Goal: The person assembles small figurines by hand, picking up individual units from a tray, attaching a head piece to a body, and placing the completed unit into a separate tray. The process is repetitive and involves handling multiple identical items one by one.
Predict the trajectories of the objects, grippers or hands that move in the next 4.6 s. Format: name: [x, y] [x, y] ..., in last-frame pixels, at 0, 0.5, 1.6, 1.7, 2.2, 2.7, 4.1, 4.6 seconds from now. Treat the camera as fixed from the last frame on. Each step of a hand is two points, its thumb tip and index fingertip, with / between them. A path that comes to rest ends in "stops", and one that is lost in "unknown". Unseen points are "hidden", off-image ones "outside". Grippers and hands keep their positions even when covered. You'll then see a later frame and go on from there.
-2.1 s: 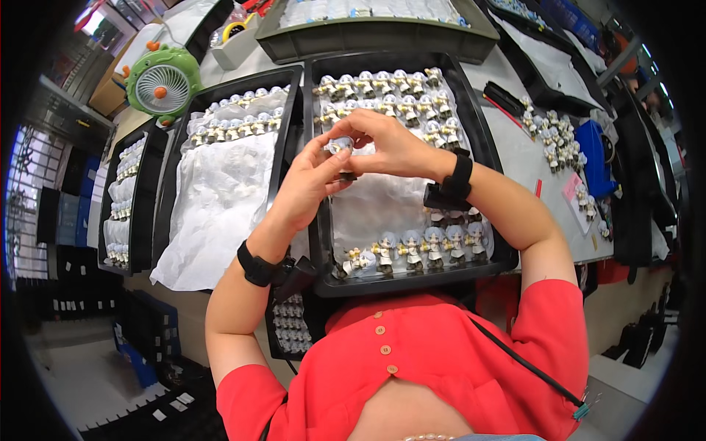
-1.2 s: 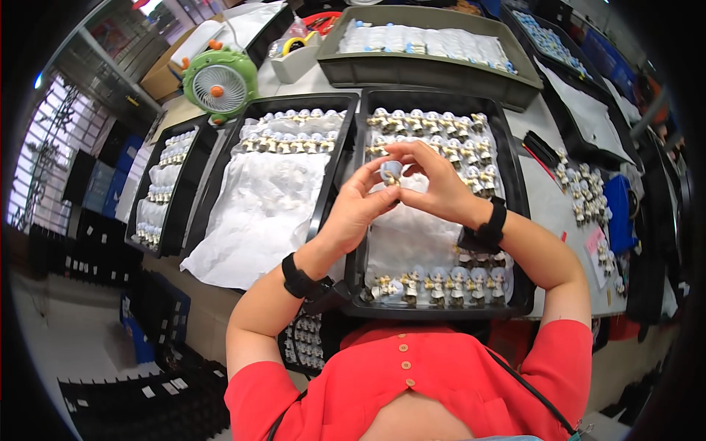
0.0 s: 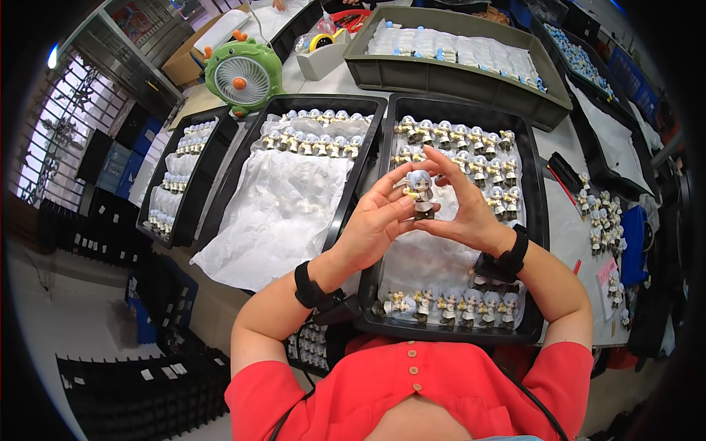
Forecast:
blue-haired figurine in white dress: [420, 193] [420, 206] [401, 188] [401, 192] [404, 198] [404, 202] [414, 215] [420, 223]
small flat red tool: [577, 267] [577, 267] [577, 267] [577, 267] [577, 267] [577, 267] [576, 235] [419, 245]
left hand: [409, 195]/[415, 165] [412, 194]/[431, 183] [391, 181]/[406, 159] [386, 185]/[402, 160] [394, 195]/[403, 167] [394, 198]/[406, 170] [407, 209]/[423, 184] [412, 212]/[432, 197]
right hand: [419, 227]/[426, 147] [417, 233]/[419, 166] [419, 224]/[422, 156] [418, 221]/[421, 169] [419, 228]/[412, 210] [420, 227]/[421, 213] [580, 246]/[579, 235] [448, 247]/[432, 242]

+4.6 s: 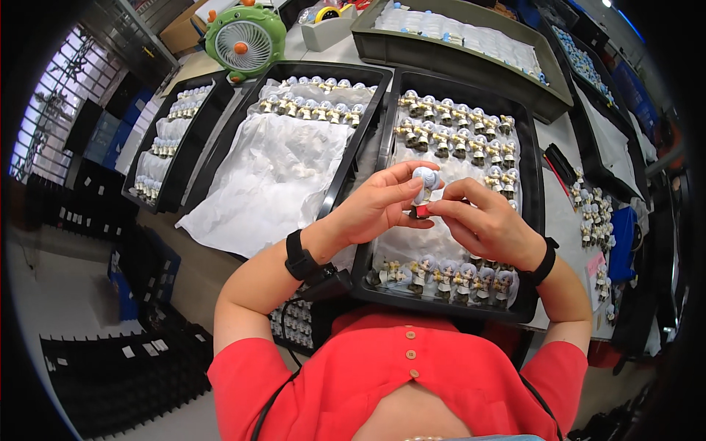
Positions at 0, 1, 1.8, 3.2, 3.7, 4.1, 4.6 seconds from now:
blue-haired figurine in white dress: [424, 191] [427, 200] [431, 206] [432, 209] stops
small flat red tool: [424, 211] [449, 215] [444, 218] [438, 220] stops
left hand: [417, 178]/[436, 166] [427, 187]/[442, 182] [434, 190]/[446, 193] [436, 193]/[449, 197] stops
right hand: [451, 217]/[437, 208] [461, 219]/[457, 208] [454, 225]/[449, 212] [450, 222]/[444, 214] stops

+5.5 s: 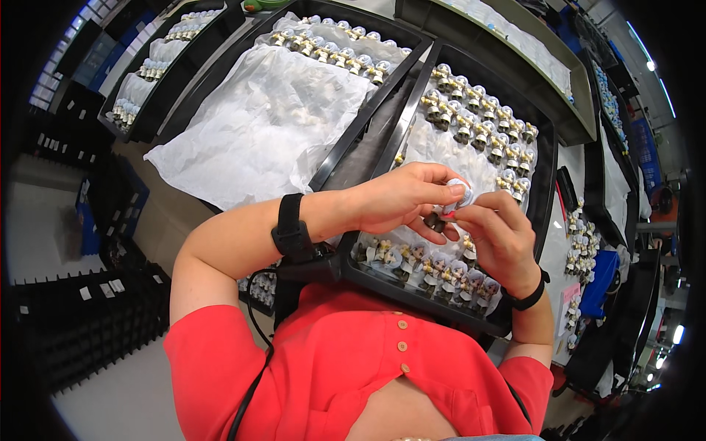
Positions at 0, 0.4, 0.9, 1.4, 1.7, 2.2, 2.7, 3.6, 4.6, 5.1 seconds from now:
blue-haired figurine in white dress: [450, 202] [449, 200] [451, 201] [450, 202] [451, 204] [450, 202] [450, 202] [455, 194] [461, 168] [326, 76]
small flat red tool: [448, 216] [465, 213] [454, 217] [451, 216] [447, 218] [460, 216] [444, 217] [439, 209] [561, 236] [561, 236]
left hand: [461, 187]/[469, 194] [462, 183]/[469, 192] [462, 185]/[469, 194] [460, 187]/[469, 195] [463, 188]/[470, 197] [462, 186]/[469, 194] [461, 186]/[468, 195] [456, 175]/[466, 174] [436, 145]/[457, 133] [344, 80]/[335, 67]
right hand: [460, 222]/[461, 211] [475, 220]/[478, 210] [467, 222]/[469, 213] [465, 223]/[467, 213] [465, 222]/[465, 212] [474, 222]/[477, 212] [461, 223]/[462, 213] [465, 220]/[469, 212] [449, 245]/[453, 194] [451, 199]/[447, 185]

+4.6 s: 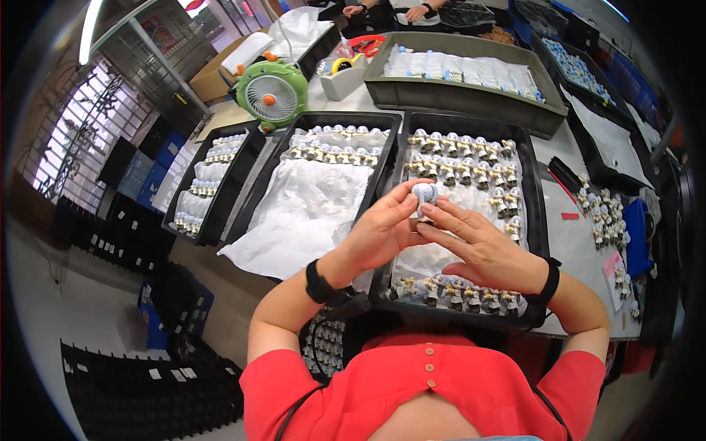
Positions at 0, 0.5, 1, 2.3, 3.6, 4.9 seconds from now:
blue-haired figurine in white dress: [424, 202] [338, 173] [351, 197] [351, 208] [360, 197] hidden
left hand: [408, 194]/[426, 180] [352, 171]/[343, 163] [361, 199]/[352, 187] [323, 272]/[325, 251] [366, 201]/[364, 191] [393, 171]/[395, 153]
right hand: [454, 263]/[428, 221] [449, 230]/[442, 221] [454, 226]/[447, 218] [457, 235]/[450, 225] [457, 235]/[451, 225] [492, 271]/[484, 244]

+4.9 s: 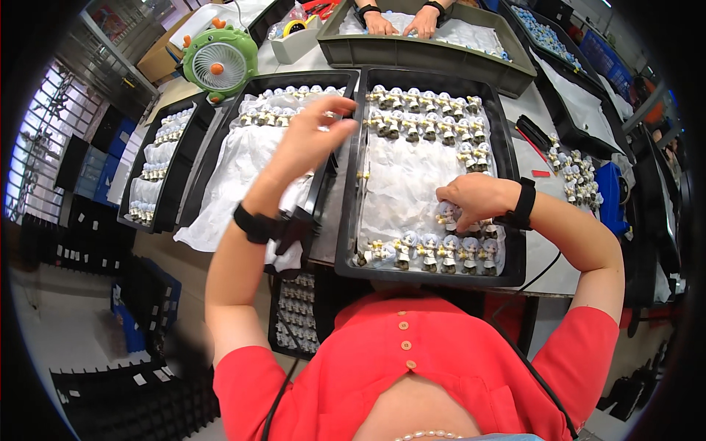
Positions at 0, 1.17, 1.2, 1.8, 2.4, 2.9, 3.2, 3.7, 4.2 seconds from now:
blue-haired figurine in white dress: [449, 216] [382, 140] [382, 139] [385, 137] [391, 139] [391, 137] [389, 136] [379, 130] [382, 128]
left hand: [351, 128]/[352, 109] [364, 123]/[384, 120] [364, 123]/[384, 120] [364, 122]/[385, 117] [367, 128]/[381, 124] [379, 129]/[396, 117] [376, 127]/[395, 117] [367, 124]/[376, 114] [368, 125]/[381, 108]
right hand: [464, 230]/[452, 201] [391, 168]/[386, 115] [391, 168]/[386, 114] [390, 168]/[384, 112] [395, 163]/[397, 95] [388, 170]/[404, 90] [388, 169]/[403, 90] [391, 158]/[400, 118] [393, 158]/[406, 137]

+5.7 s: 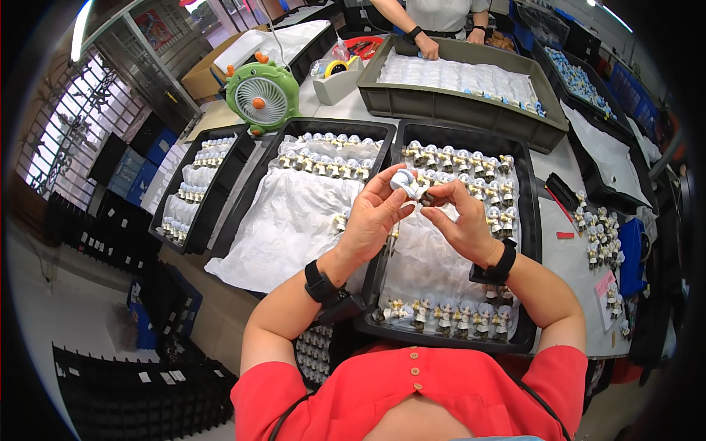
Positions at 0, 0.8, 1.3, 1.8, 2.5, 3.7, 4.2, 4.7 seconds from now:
blue-haired figurine in white dress: [411, 187] [317, 190] [326, 218] stops
left hand: [402, 190]/[402, 166] [335, 188]/[328, 176] [339, 223]/[333, 205] [335, 224]/[345, 205] [338, 216]/[350, 196] [323, 219]/[328, 200] [320, 214]/[319, 193] [443, 259]/[455, 232]
right hand: [425, 211]/[432, 192] [423, 213]/[419, 191] [439, 223]/[433, 211] [494, 238]/[489, 221] [472, 240]/[467, 221] [510, 272]/[508, 250] [497, 293]/[496, 262] [497, 291]/[485, 267]

